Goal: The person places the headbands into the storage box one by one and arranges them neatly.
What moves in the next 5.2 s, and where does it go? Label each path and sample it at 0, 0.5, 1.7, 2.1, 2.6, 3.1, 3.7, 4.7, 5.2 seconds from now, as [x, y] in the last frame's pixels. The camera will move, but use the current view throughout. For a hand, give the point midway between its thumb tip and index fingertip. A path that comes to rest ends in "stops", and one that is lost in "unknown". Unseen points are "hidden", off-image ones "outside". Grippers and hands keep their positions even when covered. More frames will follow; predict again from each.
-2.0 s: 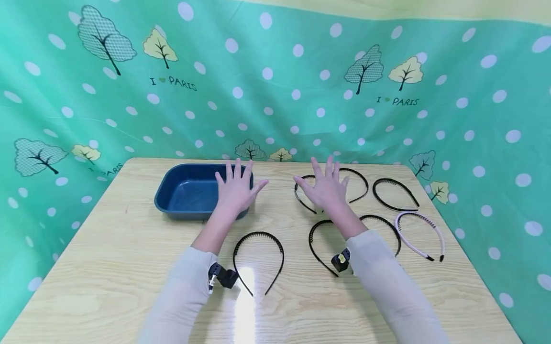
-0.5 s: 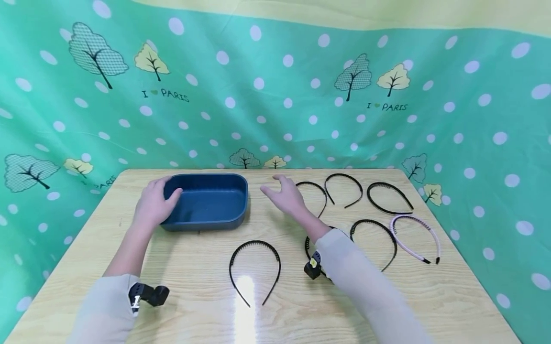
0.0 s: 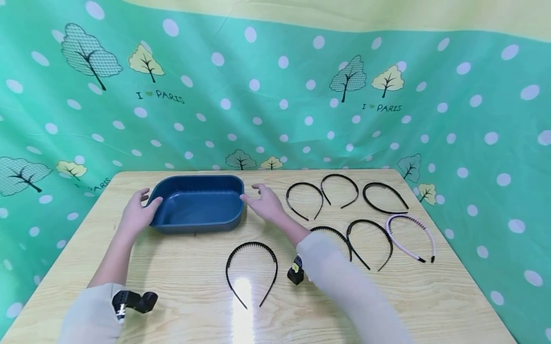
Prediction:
blue plastic storage box: [197, 203] [196, 203] [225, 200] [239, 199] [248, 203] stops
left hand: [147, 191] [146, 198] [177, 196] [192, 196] [201, 199] stops
right hand: [243, 190] [235, 197] [265, 194] [278, 195] [285, 198] [285, 199] [285, 200] [298, 191] [317, 189]

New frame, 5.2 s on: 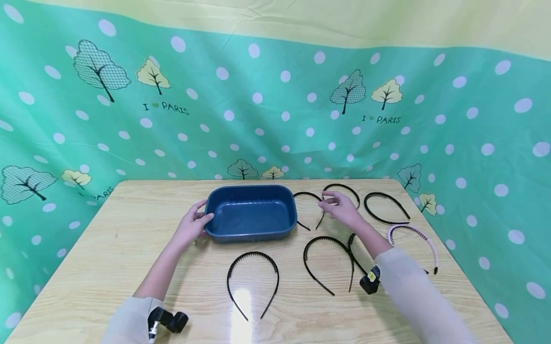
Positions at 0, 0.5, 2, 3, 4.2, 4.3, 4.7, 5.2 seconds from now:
right hand: [318, 197] [339, 196] [395, 210] [411, 227] [408, 230] stops

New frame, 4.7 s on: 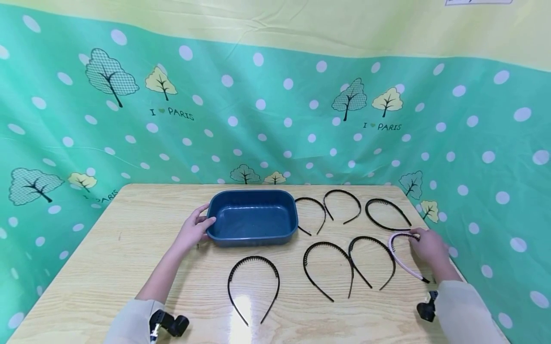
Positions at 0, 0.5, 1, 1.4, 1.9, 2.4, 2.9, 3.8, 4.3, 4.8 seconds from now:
light pink headband: [414, 254] [414, 255] [415, 256] [416, 255] [415, 254] [414, 251] [408, 245] [398, 236] [394, 235] [387, 231]
right hand: [411, 238] [412, 239] [413, 239] [416, 236] [417, 234] [418, 232] [414, 226] [405, 218] [402, 217] [395, 214]

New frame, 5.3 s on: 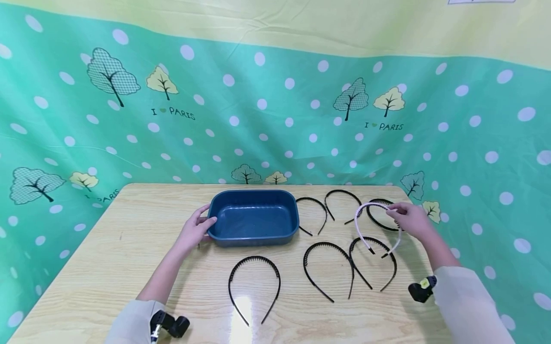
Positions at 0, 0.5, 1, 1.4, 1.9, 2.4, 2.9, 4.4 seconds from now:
light pink headband: [378, 227] [370, 224] [360, 221] [353, 218] [344, 215] [339, 212] [333, 209] [309, 206]
right hand: [387, 210] [378, 207] [368, 204] [360, 201] [352, 199] [347, 196] [342, 191] [317, 188]

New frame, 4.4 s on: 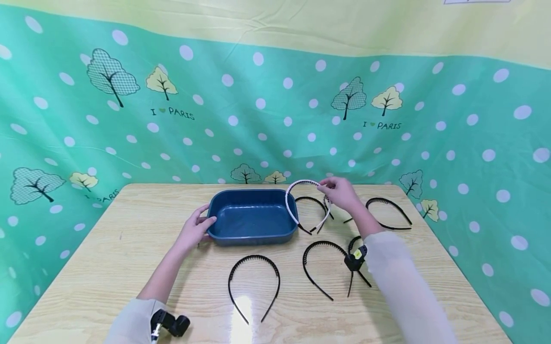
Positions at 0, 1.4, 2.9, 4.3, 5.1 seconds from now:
light pink headband: [308, 204] [288, 203] [272, 205] [262, 212] [258, 215]
right hand: [316, 187] [296, 186] [281, 187] [271, 195] [265, 199]

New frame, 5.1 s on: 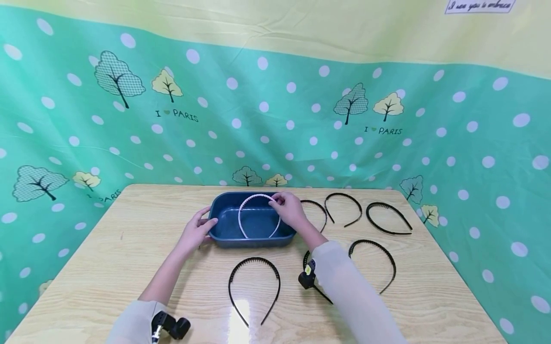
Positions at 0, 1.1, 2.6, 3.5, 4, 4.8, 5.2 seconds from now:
right hand: [267, 201] [263, 203] [262, 207] [263, 203] [269, 202] [286, 204] [298, 205]

